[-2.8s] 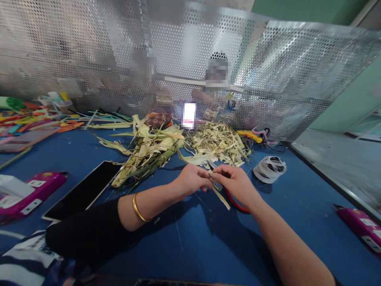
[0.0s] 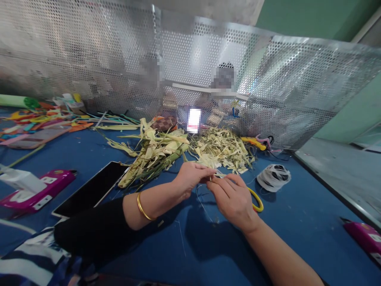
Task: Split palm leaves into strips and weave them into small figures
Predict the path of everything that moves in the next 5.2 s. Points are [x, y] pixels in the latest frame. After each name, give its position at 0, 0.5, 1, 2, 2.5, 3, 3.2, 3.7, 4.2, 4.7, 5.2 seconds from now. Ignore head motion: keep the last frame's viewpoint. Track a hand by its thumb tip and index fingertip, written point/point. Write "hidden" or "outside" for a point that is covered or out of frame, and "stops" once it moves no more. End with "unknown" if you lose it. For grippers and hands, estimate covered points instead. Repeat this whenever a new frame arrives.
pale woven palm leaf strips: [211, 176] [206, 173] [211, 174] [220, 191] [218, 184] [217, 181] [212, 175] [213, 176] [215, 172] [216, 173] [218, 181]
left hand: [223, 171]/[215, 176] [218, 165]/[212, 172] [217, 171]/[214, 174] [224, 197]/[221, 201] [225, 184]/[220, 190] [226, 181]/[219, 185] [222, 169]/[216, 176] [222, 173]/[217, 171] [219, 171]/[215, 174] [219, 169]/[212, 177] [222, 182]/[217, 189]
right hand: [214, 187]/[205, 186] [208, 198]/[199, 195] [219, 176]/[220, 185] [219, 177]/[221, 185] [221, 172]/[224, 183] [228, 169]/[228, 174] [218, 184]/[209, 179] [215, 191]/[204, 190] [220, 177]/[221, 186] [233, 167]/[228, 177] [225, 170]/[227, 170]

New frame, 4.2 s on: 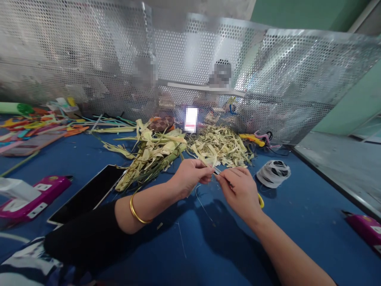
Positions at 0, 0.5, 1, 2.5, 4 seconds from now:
pale woven palm leaf strips: [213, 172] [214, 172] [216, 181] [210, 177] [213, 176]
left hand: [217, 170]/[213, 173] [217, 168]/[211, 177] [221, 181]/[216, 188] [216, 172]/[218, 178] [189, 155]/[213, 175]
right hand: [218, 176]/[220, 186] [231, 166]/[227, 176] [223, 168]/[225, 169] [211, 179]/[210, 186] [222, 170]/[221, 175]

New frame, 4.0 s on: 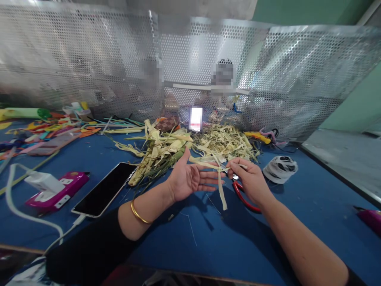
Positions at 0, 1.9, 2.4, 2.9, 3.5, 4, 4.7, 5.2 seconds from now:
pale woven palm leaf strips: [220, 170] [208, 176] [204, 174] [203, 175] [209, 176] [212, 178] [213, 175] [205, 175]
left hand: [197, 150]/[220, 169] [210, 175]/[213, 178] [209, 170]/[212, 171] unknown
right hand: [229, 164]/[227, 168] [215, 182]/[214, 186] [210, 191]/[207, 189] [210, 188]/[203, 184] [207, 191]/[203, 193] [214, 177]/[217, 180] [214, 175]/[214, 177] [215, 182]/[208, 171]

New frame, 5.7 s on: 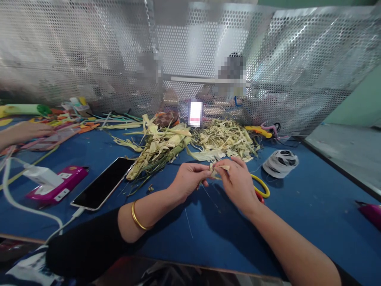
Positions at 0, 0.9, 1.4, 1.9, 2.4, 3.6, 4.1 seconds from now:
pale woven palm leaf strips: [214, 169] [210, 170] [213, 172] [213, 173] [213, 174] [219, 195] [210, 174]
left hand: [213, 173]/[215, 174] [210, 168]/[205, 168] [217, 172]/[212, 174] [214, 173]/[210, 174] [215, 177]/[215, 178] [226, 199]/[220, 203] [217, 176]/[210, 183]

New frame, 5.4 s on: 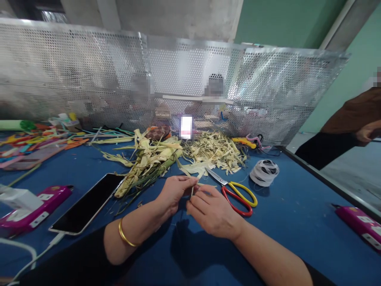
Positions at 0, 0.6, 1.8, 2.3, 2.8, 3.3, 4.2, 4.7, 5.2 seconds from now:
pale woven palm leaf strips: [193, 188] [201, 186] [197, 183] [199, 182] [201, 186] [202, 190] [200, 185] [205, 194] [203, 188]
left hand: [202, 179]/[197, 183] [204, 183]/[200, 188] [200, 176]/[195, 185] [199, 179]/[196, 183] [204, 181]/[201, 193] [207, 190]/[206, 198] [203, 177]/[206, 190] [211, 194]/[208, 200] [207, 183]/[203, 193]
right hand: [190, 208]/[189, 209] [202, 184]/[199, 180] [201, 183]/[205, 192] [204, 184]/[209, 195] [205, 177]/[208, 186] [208, 177]/[209, 171] [220, 166]/[218, 166] [207, 177]/[211, 185] [219, 168]/[217, 173]

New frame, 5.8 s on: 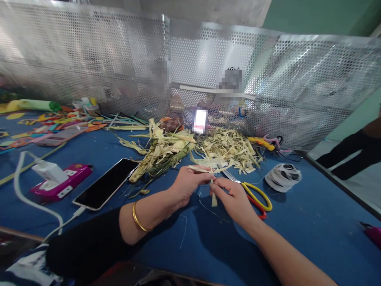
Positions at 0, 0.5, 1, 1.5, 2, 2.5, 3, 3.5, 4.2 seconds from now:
pale woven palm leaf strips: [211, 180] [211, 173] [211, 176] [217, 174] [214, 179] [217, 177] [214, 180] [213, 174] [217, 190]
left hand: [217, 176]/[212, 172] [217, 173]/[213, 173] [217, 170]/[210, 176] [213, 161]/[215, 173] [219, 179]/[218, 183] [218, 177]/[220, 176] [221, 178]/[218, 180] [214, 167]/[217, 174] [222, 193]/[216, 206]
right hand: [210, 184]/[213, 197] [221, 175]/[221, 173] [217, 181]/[218, 191] [224, 174]/[221, 179] [223, 177]/[219, 176] [218, 179]/[215, 183] [218, 178]/[218, 187] [222, 174]/[221, 172] [217, 180]/[221, 186]

